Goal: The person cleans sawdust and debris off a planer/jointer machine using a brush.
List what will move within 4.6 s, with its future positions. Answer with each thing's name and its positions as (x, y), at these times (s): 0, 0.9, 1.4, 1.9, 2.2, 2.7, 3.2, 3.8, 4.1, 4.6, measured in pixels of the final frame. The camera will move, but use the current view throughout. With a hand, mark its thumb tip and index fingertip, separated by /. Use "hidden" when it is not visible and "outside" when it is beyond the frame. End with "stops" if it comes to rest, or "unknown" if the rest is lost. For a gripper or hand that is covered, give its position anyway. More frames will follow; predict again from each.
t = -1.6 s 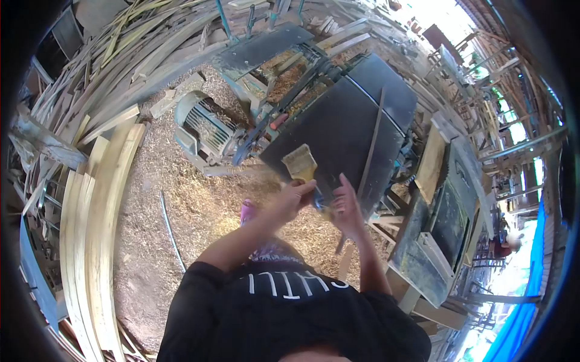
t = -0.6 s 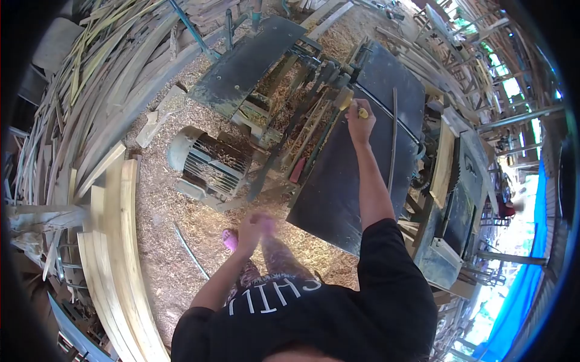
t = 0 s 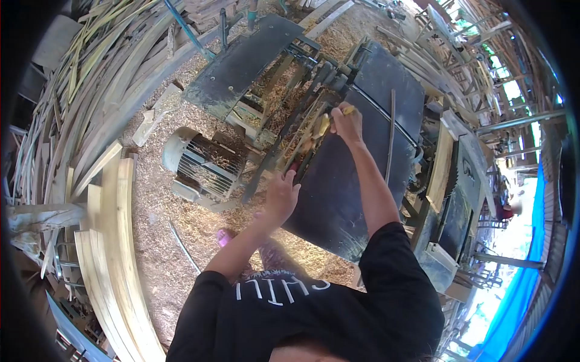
yellow-handled paintbrush: (330, 120) (338, 111) (329, 125) (317, 141) (320, 153) (313, 149) (307, 168) (330, 128) (299, 179) (316, 141)
small reddish block: (293, 169) (270, 189) (220, 249) (217, 285) (222, 288) (225, 304) (227, 299) (231, 312) stops
left hand: (298, 187)/(292, 172) (273, 205)/(261, 194) (222, 257)/(217, 253) (220, 289)/(216, 288) (224, 293)/(221, 292) (228, 306)/(225, 307) (230, 301)/(230, 302) (234, 313)/(238, 317) stops
right hand: (337, 108)/(339, 112) (339, 105)/(342, 109) (331, 119)/(332, 122) (323, 131)/(325, 134) (331, 140)/(332, 144) (316, 135)/(319, 142) (313, 154)/(316, 158) (337, 112)/(339, 113) (305, 161)/(306, 165) (325, 125)/(326, 127)

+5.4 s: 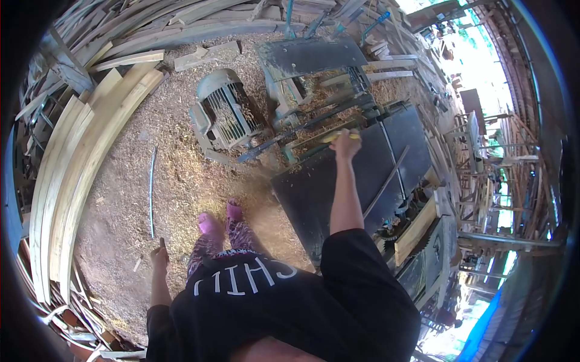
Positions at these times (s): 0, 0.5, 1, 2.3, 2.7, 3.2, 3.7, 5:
yellow-handled paintbrush: (333, 137) (317, 155) (300, 171) (362, 176) (340, 100) (287, 93) (292, 101) (248, 85)
small reddish block: (162, 243) (164, 242) (161, 256) (316, 143) (310, 144) stops
left hand: (163, 246)/(165, 253) (166, 244)/(168, 250) (162, 256)/(164, 263) (315, 150)/(315, 139) (268, 148)/(263, 146) (146, 191)/(144, 191) (139, 175)/(140, 177) (140, 163)/(140, 165)
right hand: (346, 131)/(343, 134) (316, 144)/(317, 147) (294, 180)/(296, 178) (364, 180)/(362, 178) (342, 98)/(341, 96) (284, 99)/(287, 94) (298, 100)/(297, 101) (262, 84)/(263, 87)

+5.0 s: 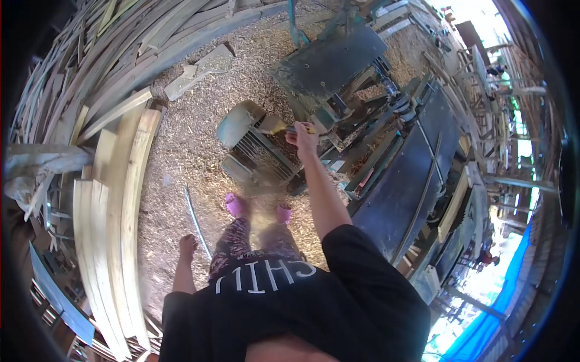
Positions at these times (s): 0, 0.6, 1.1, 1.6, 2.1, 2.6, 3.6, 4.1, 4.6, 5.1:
yellow-handled paintbrush: (283, 128) (303, 146) (317, 154) (292, 139) (295, 140) (310, 146) (264, 163) (252, 166) (240, 163) (235, 162)
left hand: (193, 235)/(194, 234) (190, 243)/(190, 242) (212, 263)/(214, 266) (216, 266)/(216, 265) (217, 263)/(217, 262) (223, 264)/(223, 263) (217, 261)/(217, 260) (182, 247)/(182, 246) (172, 235)/(172, 234) (171, 242)/(172, 241)
right hand: (300, 124)/(301, 125) (315, 135)/(315, 137) (321, 139)/(321, 140) (304, 127)/(304, 129) (306, 125)/(307, 127) (318, 129)/(319, 130) (265, 167)/(266, 165) (255, 173)/(255, 171) (246, 174)/(246, 172) (241, 177)/(239, 170)

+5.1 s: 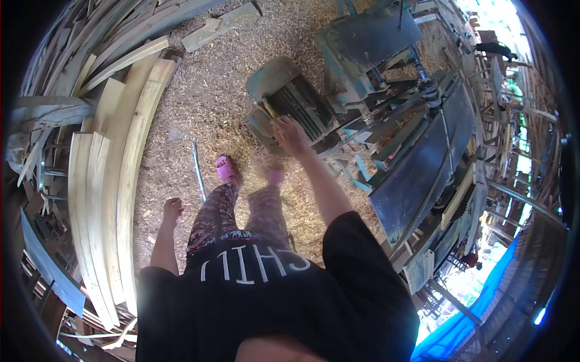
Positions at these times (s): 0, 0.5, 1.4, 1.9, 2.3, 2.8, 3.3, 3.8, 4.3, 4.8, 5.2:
yellow-handled paintbrush: (273, 114) (270, 111) (320, 155) (320, 196) (304, 162) (330, 207) (357, 256) (392, 291) (400, 223) (420, 200) (427, 237)
long thin wooden strip: (440, 176) (440, 176) (440, 176) (440, 176) (440, 176) (440, 176) (440, 176) (441, 220) (428, 165) (435, 173) (437, 172)
left hand: (180, 199)/(180, 198) (181, 199)/(181, 198) (194, 204)/(193, 203) (212, 191)/(211, 187) (236, 201)/(234, 197) (262, 204)/(259, 204) (361, 257)/(355, 255) (394, 247)/(397, 241) (389, 194)/(393, 183) (389, 204)/(393, 192) (388, 205)/(393, 192)
right hand: (277, 131)/(276, 123) (277, 120)/(278, 115) (315, 153)/(317, 151) (323, 195)/(323, 196) (312, 168)/(311, 168) (349, 184)/(348, 184) (358, 258)/(358, 258) (392, 294)/(391, 292) (407, 239)/(404, 234) (426, 211)/(423, 208) (432, 244)/(430, 242)

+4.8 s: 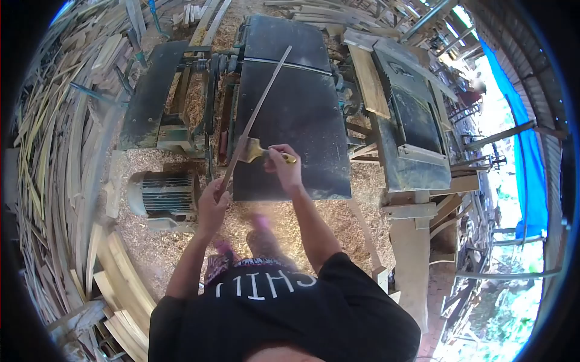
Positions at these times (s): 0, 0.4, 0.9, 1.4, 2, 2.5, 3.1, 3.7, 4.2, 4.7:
yellow-handled paintbrush: (261, 152) (339, 156) (359, 110) (345, 148) (377, 222) (385, 186) (369, 57) (375, 55) (383, 58) (389, 77)
long thin wooden strip: (256, 114) (263, 109) (267, 109) (262, 116) (263, 115) (292, 107) (301, 107) stops
left hand: (228, 196)/(223, 183) (242, 192)/(235, 178) (249, 187)/(240, 174) (249, 186)/(239, 177) (247, 188)/(236, 178) (254, 183)/(249, 171) (317, 132)/(311, 116) stops
right hand: (281, 151)/(279, 151) (353, 155)/(351, 155) (363, 109)/(364, 106) (351, 165)/(348, 161) (374, 220)/(375, 219) (393, 182)/(390, 182) (369, 58)/(370, 58) (377, 54)/(378, 56) (385, 55)/(385, 57) (386, 73)/(387, 75)

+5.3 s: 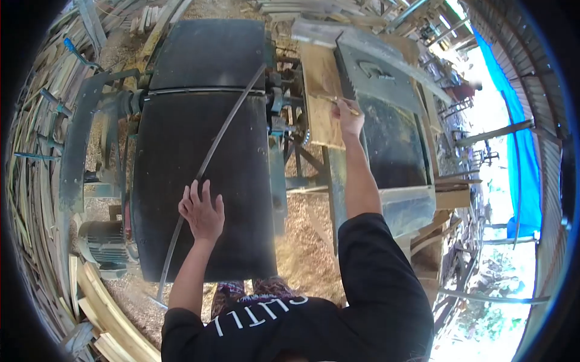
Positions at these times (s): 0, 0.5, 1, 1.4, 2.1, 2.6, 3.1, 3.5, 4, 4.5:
yellow-handled paintbrush: (337, 102) (365, 148) (368, 136) (359, 146) (360, 213) (350, 171) (343, 177) (350, 192) (366, 254) (369, 240)
long thin wooden strip: hidden hidden (206, 166) (204, 170) (201, 177) (201, 177) (200, 180) (202, 178) (203, 178) (208, 178)
right hand: (344, 105)/(342, 106) (377, 153)/(373, 154) (372, 140)/(374, 141) (365, 155)/(367, 153) (363, 221)/(364, 216) (344, 179)/(344, 175) (339, 182)/(339, 172) (350, 207)/(350, 202) (384, 254)/(383, 252) (385, 240)/(384, 237)

